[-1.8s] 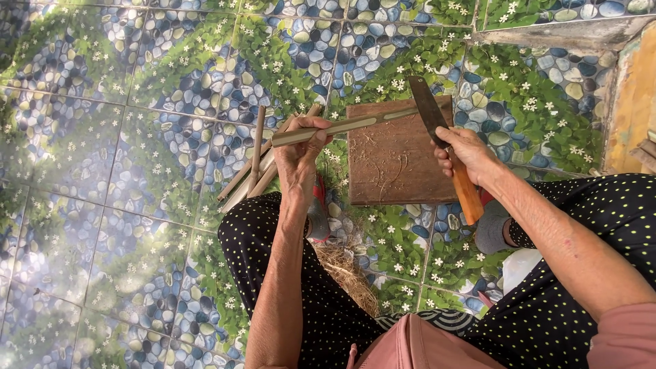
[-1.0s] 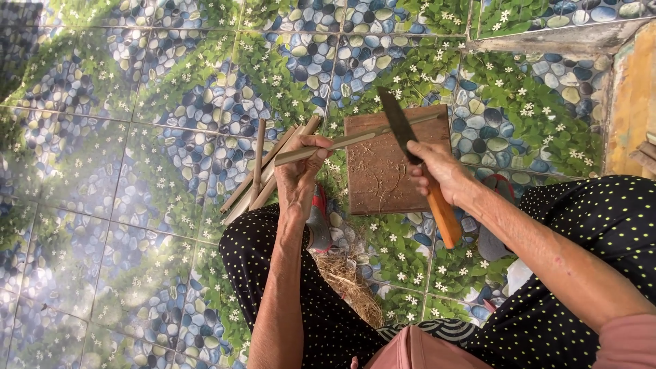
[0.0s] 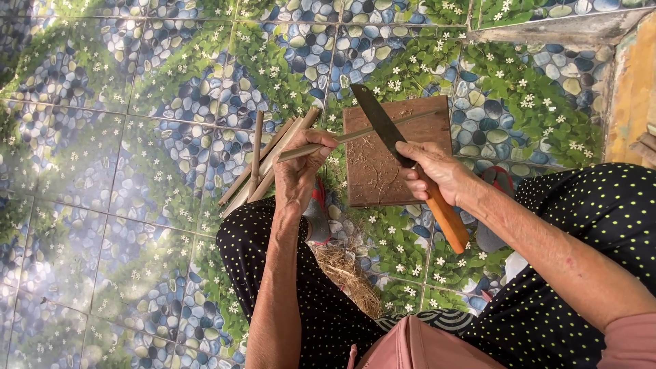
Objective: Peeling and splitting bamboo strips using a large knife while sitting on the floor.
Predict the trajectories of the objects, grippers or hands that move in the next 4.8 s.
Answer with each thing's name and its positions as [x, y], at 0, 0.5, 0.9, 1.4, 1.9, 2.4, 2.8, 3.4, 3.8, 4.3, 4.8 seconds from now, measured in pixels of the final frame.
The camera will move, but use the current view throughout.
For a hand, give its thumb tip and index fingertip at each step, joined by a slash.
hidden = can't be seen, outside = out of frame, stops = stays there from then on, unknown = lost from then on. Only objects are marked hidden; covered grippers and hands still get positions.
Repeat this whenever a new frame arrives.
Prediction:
large knife with orange wooden handle: [410, 166] [416, 160] [417, 169] [433, 156] [423, 169] [422, 164] [411, 166] [406, 164] [418, 151] [406, 143] [411, 145]
left hand: [328, 142]/[333, 142] [333, 150]/[339, 152] [336, 149]/[342, 153] [338, 155]/[346, 162] [302, 194]/[340, 162] [326, 146]/[332, 145] [323, 138]/[326, 134] [325, 137]/[326, 133] [327, 136]/[327, 131] [350, 141]/[346, 136] [349, 141]/[346, 138]
right hand: [395, 145]/[398, 162] [405, 137]/[406, 152] [402, 147]/[408, 165] [423, 136]/[422, 150] [409, 148]/[413, 166] [412, 143]/[412, 160] [401, 143]/[403, 160] [393, 146]/[396, 163] [406, 147]/[405, 138] [411, 156]/[420, 159] [417, 158]/[418, 160]

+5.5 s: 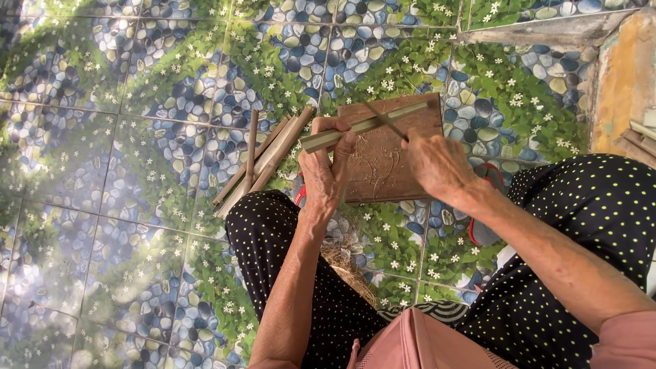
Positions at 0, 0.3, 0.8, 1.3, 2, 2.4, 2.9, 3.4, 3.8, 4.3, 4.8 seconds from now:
large knife with orange wooden handle: [418, 151] [425, 149] [433, 133] [422, 152] [419, 156] [414, 156] [407, 158] [406, 159] [415, 155] [433, 149] [408, 154]
green bamboo strip: [365, 124] [363, 124] [364, 125] [365, 124] [363, 125] [358, 124] [356, 123] [350, 124] [349, 123] [339, 123] [345, 120]
left hand: [349, 131]/[344, 130] [346, 131]/[343, 129] [348, 131]/[349, 124] [344, 132]/[347, 126] [341, 133]/[347, 128] [335, 126]/[338, 122] [329, 128]/[331, 124] [334, 128]/[327, 124] [333, 127]/[325, 126] [323, 124]/[322, 127] [322, 122]/[321, 123]
right hand: [417, 150]/[412, 149] [421, 147]/[421, 151] [423, 116]/[429, 107] [407, 130]/[409, 142] [407, 133]/[406, 143] [402, 136]/[403, 146] [398, 139]/[401, 151] [396, 140]/[398, 152] [407, 134]/[407, 147] [428, 130]/[425, 141] [402, 138]/[401, 147]

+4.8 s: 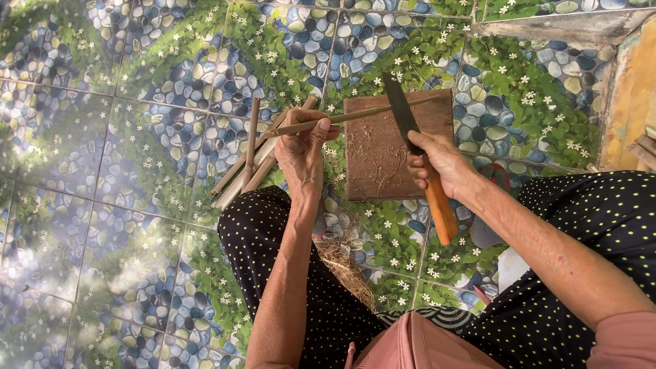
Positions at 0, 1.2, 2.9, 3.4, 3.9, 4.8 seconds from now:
large knife with orange wooden handle: [418, 155] [361, 206] [356, 182] [356, 182] [356, 182] [404, 157]
green bamboo strip: [353, 116] [307, 100] [314, 100] [319, 98] [324, 99] [312, 109]
left hand: [327, 118]/[327, 119] [262, 115]/[268, 118] [284, 102]/[287, 98] [283, 103]/[289, 101] [287, 104]/[290, 100] [276, 113]/[281, 112]
right hand: [410, 135]/[408, 144] [362, 213]/[360, 193] unknown

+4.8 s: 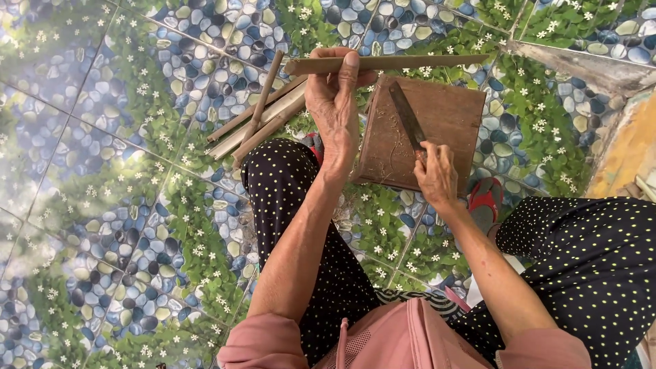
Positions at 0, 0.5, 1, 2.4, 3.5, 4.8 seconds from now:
large knife with orange wooden handle: [422, 149] [425, 200] [492, 139] [448, 145] [433, 153] [448, 145]
green bamboo strip: [387, 63] [391, 60] [417, 88] [428, 80] [422, 86] [424, 84]
left hand: [350, 56]/[352, 58] [348, 53]/[349, 53] [395, 72]/[391, 76] [392, 57]/[382, 69] [393, 66]/[384, 74] [390, 65]/[390, 68]
right hand: [419, 160]/[424, 146] [427, 210]/[426, 203] [489, 139]/[486, 125] [447, 126]/[440, 129] [439, 130]/[432, 138] [446, 123]/[440, 131]

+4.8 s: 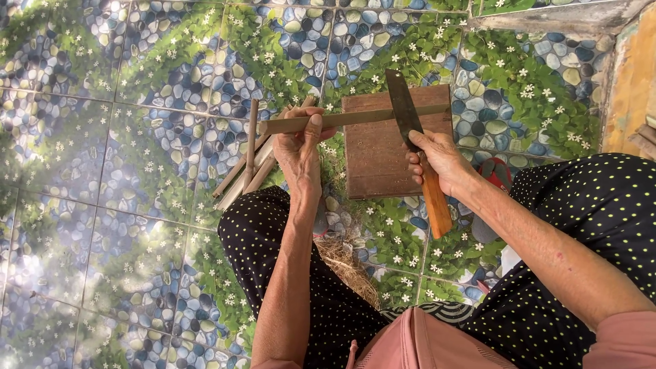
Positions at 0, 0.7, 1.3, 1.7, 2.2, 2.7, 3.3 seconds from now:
large knife with orange wooden handle: [418, 152] [401, 165] [404, 160] [409, 155] [410, 151] stops
green bamboo strip: [355, 118] [353, 119] [354, 118] [353, 117] [354, 119] [349, 120] [362, 132]
left hand: [316, 112]/[320, 112] [318, 110]/[321, 109] [319, 113]/[322, 112] [319, 115]/[319, 111] [326, 116]/[323, 111] [325, 120]/[320, 116] [332, 133]/[332, 140]
right hand: [406, 134]/[404, 142] [391, 144]/[390, 152] [394, 143]/[391, 150] [399, 138]/[395, 146] [399, 136]/[394, 144] [398, 136]/[395, 144] [397, 130]/[396, 141]

